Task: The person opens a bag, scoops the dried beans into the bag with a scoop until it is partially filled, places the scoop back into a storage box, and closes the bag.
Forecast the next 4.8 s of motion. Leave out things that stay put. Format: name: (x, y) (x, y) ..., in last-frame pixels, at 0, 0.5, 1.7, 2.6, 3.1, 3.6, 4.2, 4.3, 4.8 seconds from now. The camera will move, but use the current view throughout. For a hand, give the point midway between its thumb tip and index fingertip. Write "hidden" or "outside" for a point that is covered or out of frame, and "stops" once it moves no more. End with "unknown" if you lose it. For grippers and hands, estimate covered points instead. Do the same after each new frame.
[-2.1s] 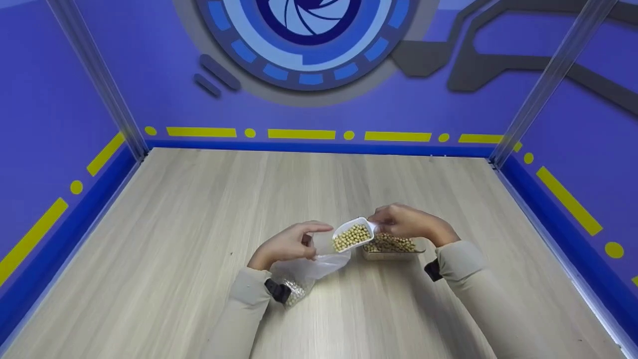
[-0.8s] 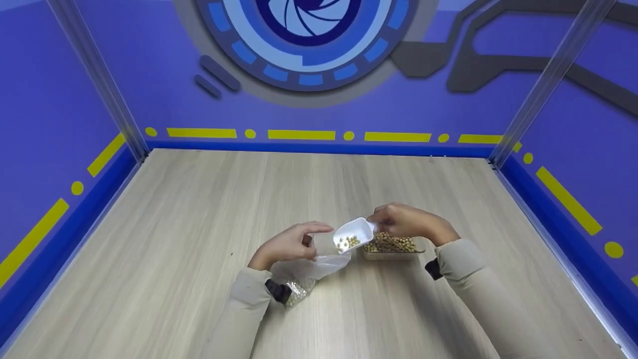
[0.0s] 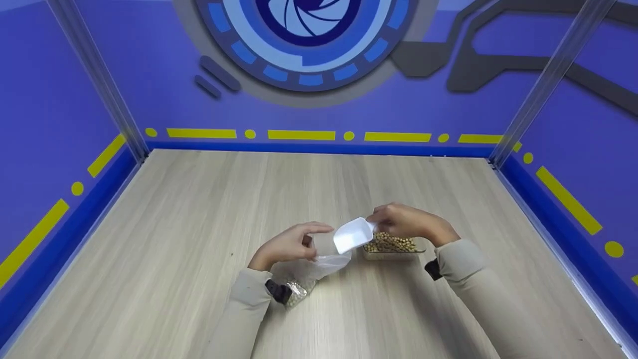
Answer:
white plastic scoop: (355, 234) (355, 233) (397, 217) (412, 220) (413, 221) (414, 221) (409, 226) stops
right hand: (377, 231) (377, 232) (417, 218) (431, 220) (432, 219) (433, 219) (423, 224) (422, 224) (419, 230)

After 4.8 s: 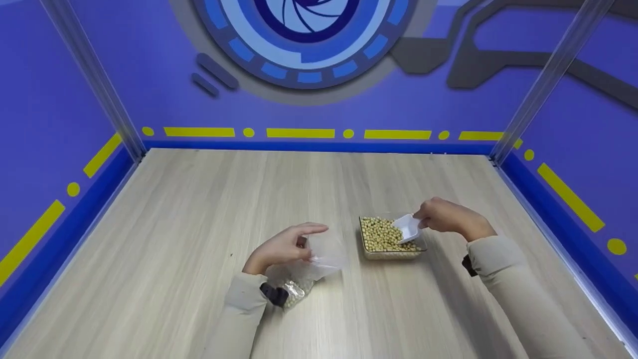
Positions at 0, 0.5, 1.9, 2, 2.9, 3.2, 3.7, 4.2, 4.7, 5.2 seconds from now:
white plastic scoop: (407, 227) (404, 229) (396, 230) (396, 230) (396, 231) (395, 230) stops
right hand: (421, 228) (419, 231) (410, 233) (410, 233) (410, 233) (410, 234) (403, 238) (404, 237) (406, 235) (407, 233)

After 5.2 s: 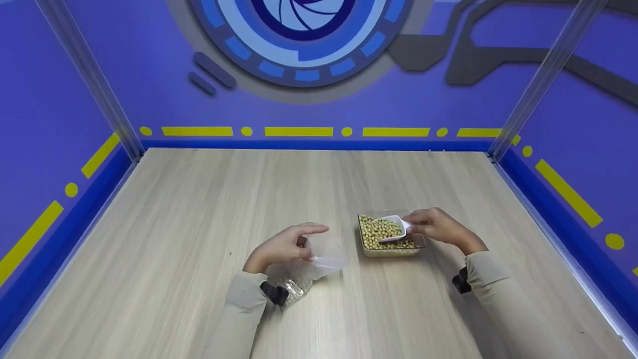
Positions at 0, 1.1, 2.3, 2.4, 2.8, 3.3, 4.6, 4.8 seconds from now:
white plastic scoop: (390, 228) (389, 227) (386, 222) (385, 222) (378, 220) (366, 223) (351, 232) (351, 232)
right hand: (406, 230) (408, 227) (406, 224) (405, 223) (397, 222) (386, 224) (373, 229) (374, 229)

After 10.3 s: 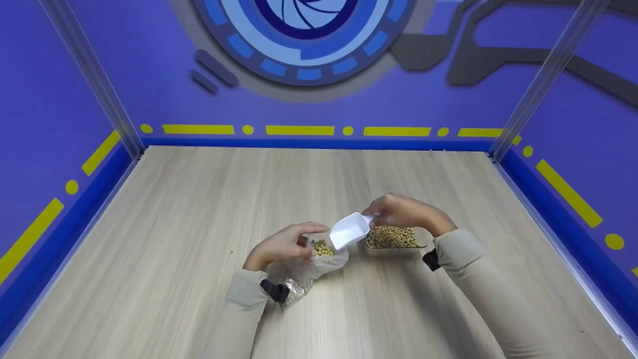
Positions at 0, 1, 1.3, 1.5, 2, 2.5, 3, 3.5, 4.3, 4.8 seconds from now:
white plastic scoop: (351, 229) (389, 215) (401, 215) (407, 217) (416, 219) (418, 223) (416, 228) (411, 230) (407, 229) (402, 228)
right hand: (370, 226) (408, 213) (421, 213) (426, 215) (433, 217) (435, 221) (432, 223) (423, 227) (421, 228) (417, 227)

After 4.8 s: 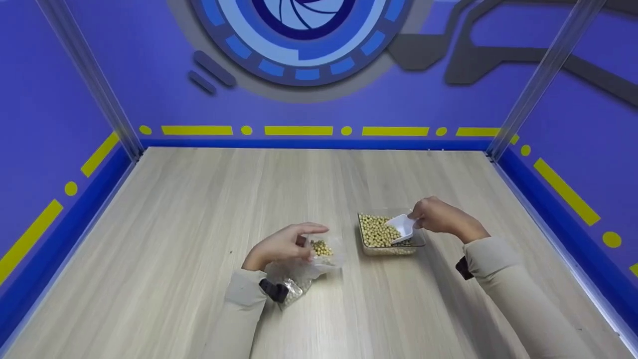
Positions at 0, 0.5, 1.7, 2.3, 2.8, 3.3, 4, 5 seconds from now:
white plastic scoop: (401, 227) (398, 228) (389, 227) (388, 228) (388, 227) stops
right hand: (415, 227) (414, 228) (403, 231) (404, 233) (401, 234) (403, 230) stops

